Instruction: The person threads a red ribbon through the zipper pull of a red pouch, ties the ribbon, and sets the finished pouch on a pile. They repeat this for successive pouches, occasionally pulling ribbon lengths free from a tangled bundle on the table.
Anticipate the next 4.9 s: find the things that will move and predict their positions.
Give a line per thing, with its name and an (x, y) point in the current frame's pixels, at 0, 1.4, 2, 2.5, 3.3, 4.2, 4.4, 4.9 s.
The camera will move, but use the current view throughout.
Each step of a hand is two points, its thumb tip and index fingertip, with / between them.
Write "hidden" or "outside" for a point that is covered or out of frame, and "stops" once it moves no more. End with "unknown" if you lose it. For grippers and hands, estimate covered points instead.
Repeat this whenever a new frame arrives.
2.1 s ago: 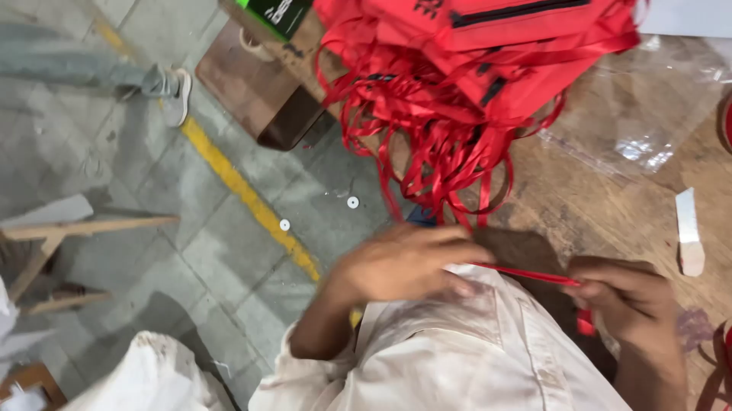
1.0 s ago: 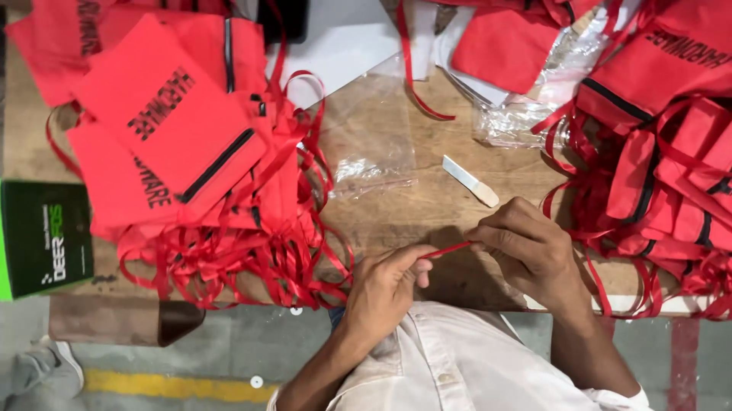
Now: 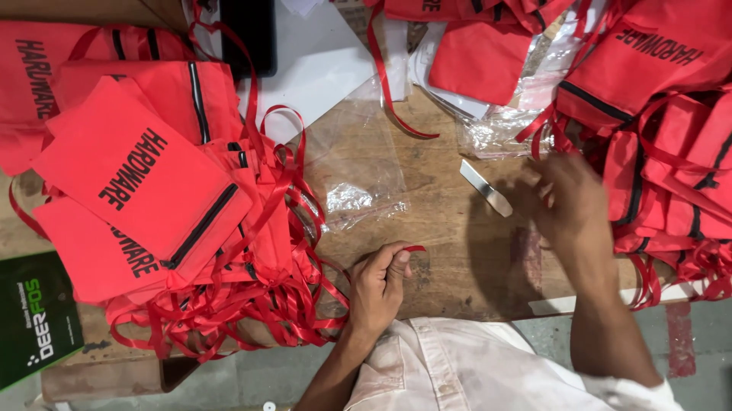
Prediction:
red satin ribbon: (413, 249) (428, 254) (444, 311) (437, 304) (444, 294) (419, 291) stops
left hand: (406, 252)/(410, 247) (416, 260)/(421, 261) (415, 295)/(440, 280) (425, 272)/(424, 261) (428, 258)/(429, 233) (413, 255)/(385, 225) (407, 260)/(400, 252) (419, 277)/(420, 254)
right hand: (520, 182)/(530, 170) (434, 259)/(419, 238) (432, 287)/(423, 293) (436, 281)/(417, 269) (476, 244)/(470, 243) (418, 238)/(416, 227) (417, 242)/(414, 231) (436, 232)/(428, 232)

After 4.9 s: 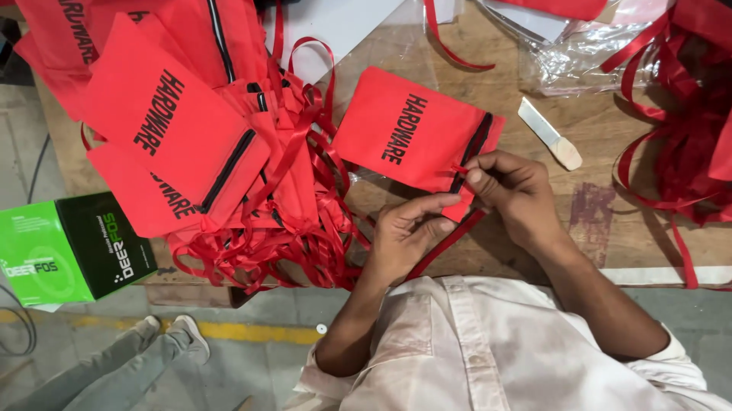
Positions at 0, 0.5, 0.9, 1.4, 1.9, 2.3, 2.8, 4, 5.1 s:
red satin ribbon: (448, 241) (452, 240) (454, 239) (454, 242) (454, 242) (453, 243) (455, 243) (455, 260) (462, 261)
right hand: (473, 173)/(465, 173) (476, 174)/(468, 173) (475, 176)/(468, 175) (474, 180)/(467, 178) (474, 180)/(467, 178) (473, 182)/(466, 180) (474, 182)/(465, 182) (487, 226)/(480, 227) (485, 228)/(490, 222)

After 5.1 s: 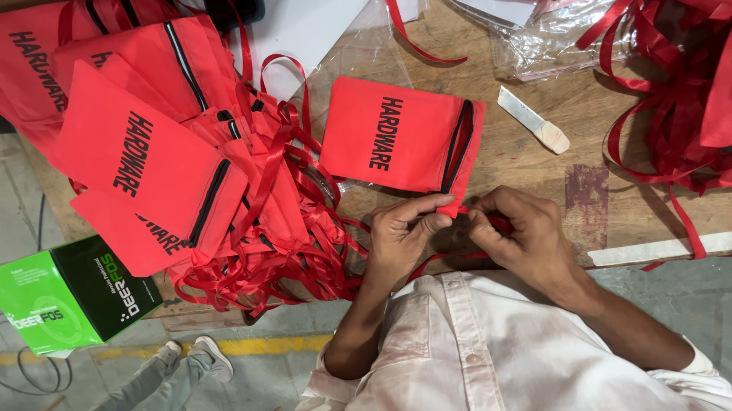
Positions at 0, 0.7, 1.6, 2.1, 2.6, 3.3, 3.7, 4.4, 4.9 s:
red satin ribbon: (457, 256) (457, 250) (455, 249) (458, 250) (468, 227) (457, 246) (454, 250) (451, 251) (444, 224)
red HARDWARE zipper pouch: (400, 138) (403, 138) (402, 140) (401, 139) (401, 137) (402, 133) (403, 133) (405, 136) (385, 135)
left hand: (449, 218)/(447, 196) (448, 216)/(450, 197) (447, 217)/(449, 197) (453, 215)/(447, 198) (452, 207)/(446, 199) (438, 217)/(429, 192) (433, 212)/(432, 192) (428, 218)/(423, 208) (455, 233)/(455, 201)
right hand: (477, 219)/(482, 212) (479, 216)/(474, 217) (468, 218)/(467, 211) (467, 217)/(463, 204) (467, 225)/(470, 205) (464, 219)/(465, 205) (464, 219)/(462, 204) (451, 219)/(446, 199) (448, 200)/(447, 195)

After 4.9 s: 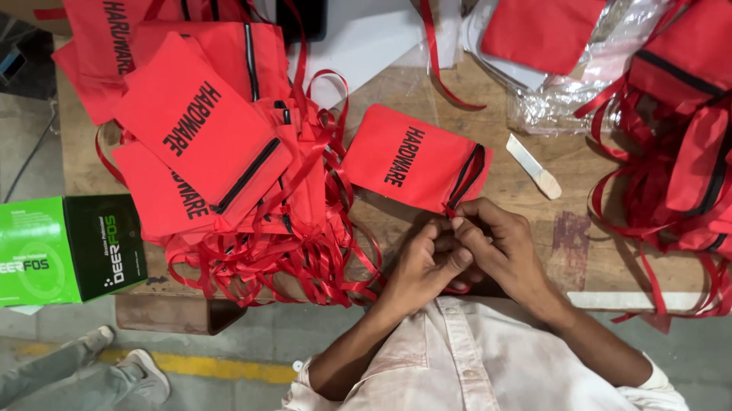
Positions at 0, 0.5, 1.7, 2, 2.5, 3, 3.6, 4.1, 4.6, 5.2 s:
red satin ribbon: (454, 245) (458, 220) (429, 257) (403, 247) (396, 246) (406, 271) (412, 266) (407, 249) (349, 297) (364, 285)
red HARDWARE zipper pouch: (416, 160) (409, 158) (393, 165) (393, 170) (387, 220) (377, 224) (424, 264) (427, 263) (413, 198) (393, 191)
left hand: (468, 251)/(465, 228) (452, 246)/(469, 226) (423, 279)/(429, 229) (398, 264)/(419, 248) (379, 262)/(403, 257) (424, 293)/(422, 264) (398, 274)/(380, 251) (393, 244)/(381, 234) (369, 229)/(378, 219) (371, 230)/(380, 214)
right hand: (461, 224)/(459, 221) (466, 208)/(470, 198) (451, 225)/(447, 218) (452, 231)/(456, 226) (451, 254)/(457, 251) (422, 285)/(413, 259) (425, 228)/(410, 227) (407, 217)/(396, 220) (401, 219)/(395, 205) (413, 216)/(418, 194)

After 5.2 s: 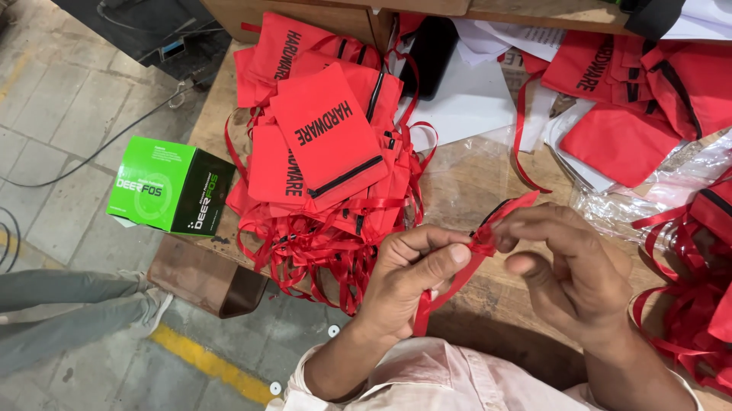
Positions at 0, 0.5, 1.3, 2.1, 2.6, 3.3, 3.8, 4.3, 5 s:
red satin ribbon: (440, 295) (488, 242) (485, 228) (493, 233) (480, 230) (473, 228) (476, 242) (475, 233) (470, 233)
red HARDWARE zipper pouch: (494, 226) (511, 216) (462, 190) (499, 189) (480, 240) (474, 224) (492, 234) (503, 245) (498, 249)
left hand: (457, 254)/(468, 245) (470, 253)/(475, 240) (471, 243)/(479, 229) (484, 249)/(479, 236) (459, 237)/(471, 229) (472, 242)/(475, 226) (475, 246)/(475, 238) (470, 238)/(468, 230) (464, 241)/(464, 234)
right hand: (507, 249)/(526, 229) (544, 233)/(543, 231) (516, 259)/(507, 247) (532, 226)/(524, 223) (512, 231)/(511, 222) (485, 245)/(492, 237) (492, 247)/(488, 216) (484, 250)/(496, 217) (481, 243)/(499, 213)

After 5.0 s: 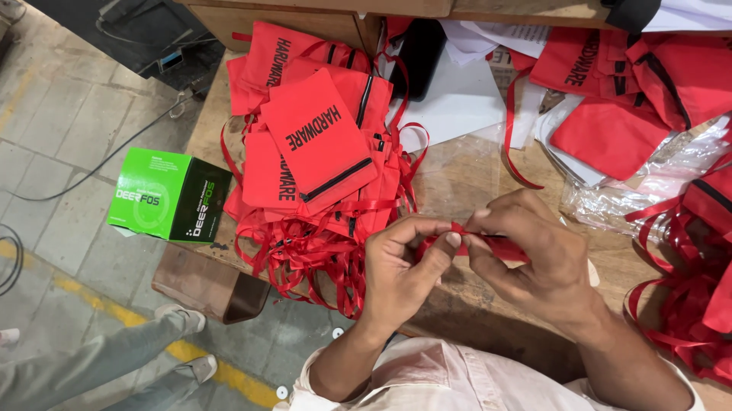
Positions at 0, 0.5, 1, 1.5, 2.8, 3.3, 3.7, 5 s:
red satin ribbon: (457, 231) (447, 238) (458, 235) (469, 239) (476, 235) (474, 233) (481, 235) (481, 247)
red HARDWARE zipper pouch: (486, 245) (457, 247) (463, 249) (473, 246) (488, 242) (474, 243) (481, 257) (531, 82)
left hand: (453, 239)/(454, 232) (450, 246)/(448, 231) (454, 239)/(445, 228) (462, 241)/(462, 245) (473, 247)/(471, 231) (463, 243)/(470, 232) (473, 247)/(473, 232) (418, 293)/(420, 285)
right hand: (469, 241)/(482, 210) (472, 251)/(456, 225) (467, 236)/(462, 221) (493, 233)/(487, 222) (492, 252)/(492, 235) (484, 249)/(485, 224) (492, 244)/(496, 229) (547, 147)/(560, 146)

